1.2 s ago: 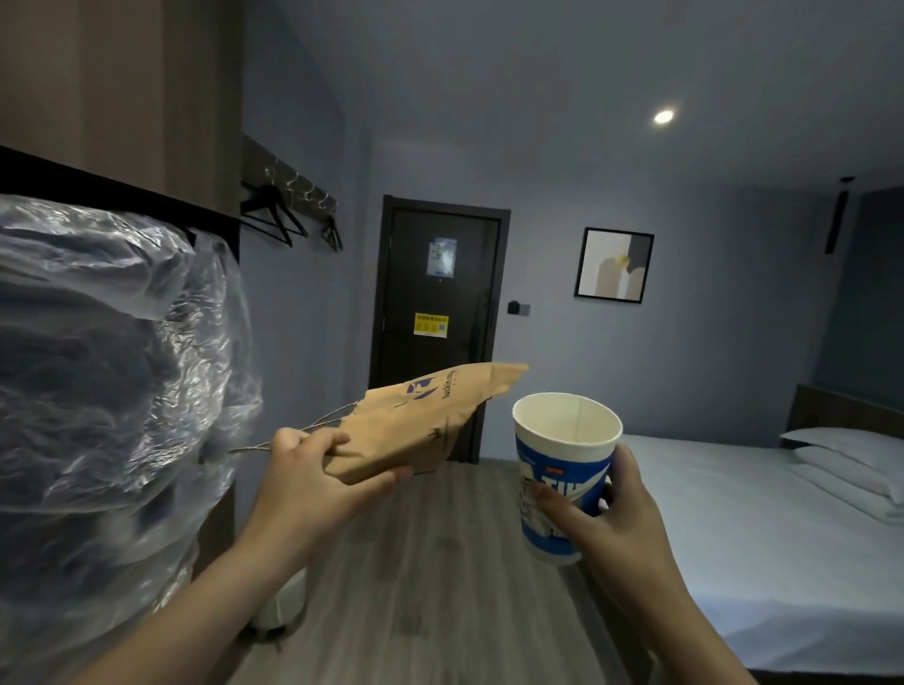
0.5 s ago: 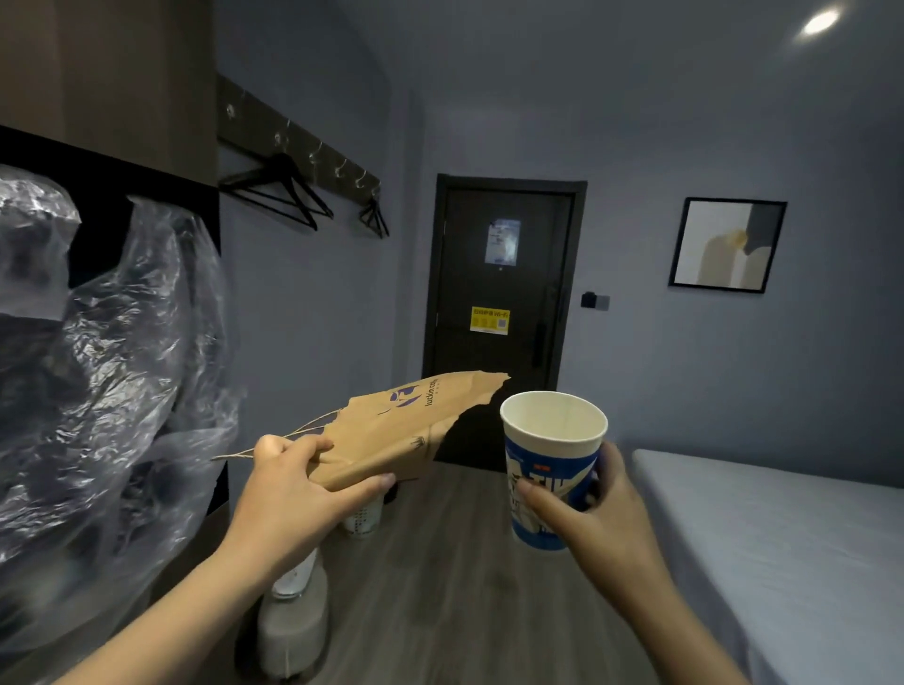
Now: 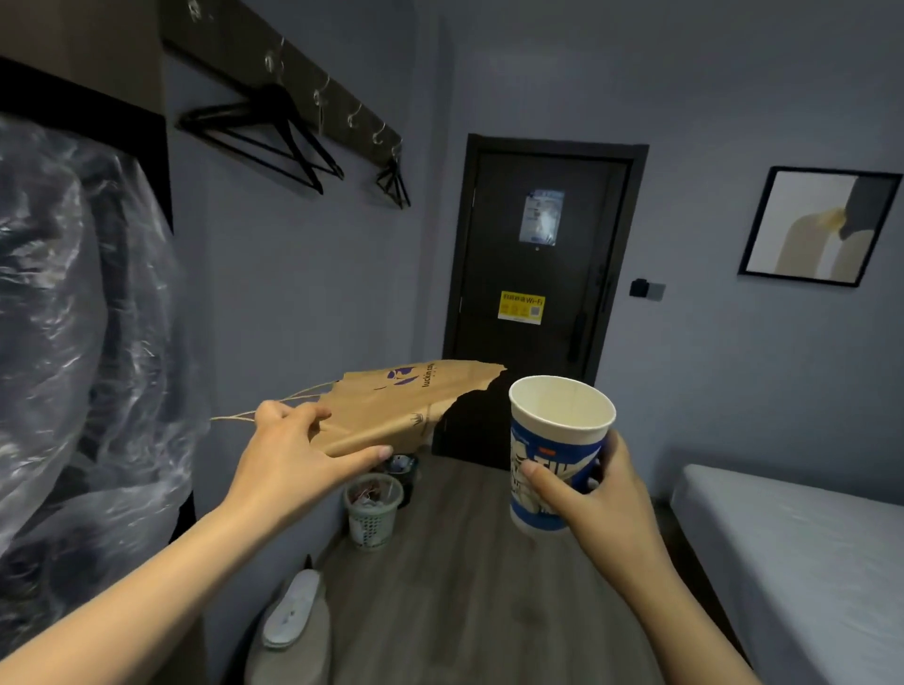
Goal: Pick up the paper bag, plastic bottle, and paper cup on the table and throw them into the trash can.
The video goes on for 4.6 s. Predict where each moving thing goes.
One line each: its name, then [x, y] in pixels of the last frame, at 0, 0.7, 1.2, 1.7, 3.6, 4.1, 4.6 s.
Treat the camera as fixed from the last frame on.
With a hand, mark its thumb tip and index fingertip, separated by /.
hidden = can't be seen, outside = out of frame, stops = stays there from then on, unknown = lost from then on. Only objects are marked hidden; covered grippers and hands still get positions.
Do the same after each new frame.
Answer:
brown paper bag: [395, 403] [424, 363] [408, 354] [390, 365] hidden [365, 474] [370, 462]
blue and white paper cup: [557, 452] [509, 358] [470, 347] [441, 351] hidden [386, 473] [393, 466]
left hand: [390, 450]/[332, 402] [428, 378]/[395, 367] [413, 360]/[386, 357] [395, 368]/[373, 369] unknown
right hand: [529, 467]/[573, 420] [498, 366]/[514, 347] [464, 355]/[474, 341] [437, 357]/[444, 348] unknown

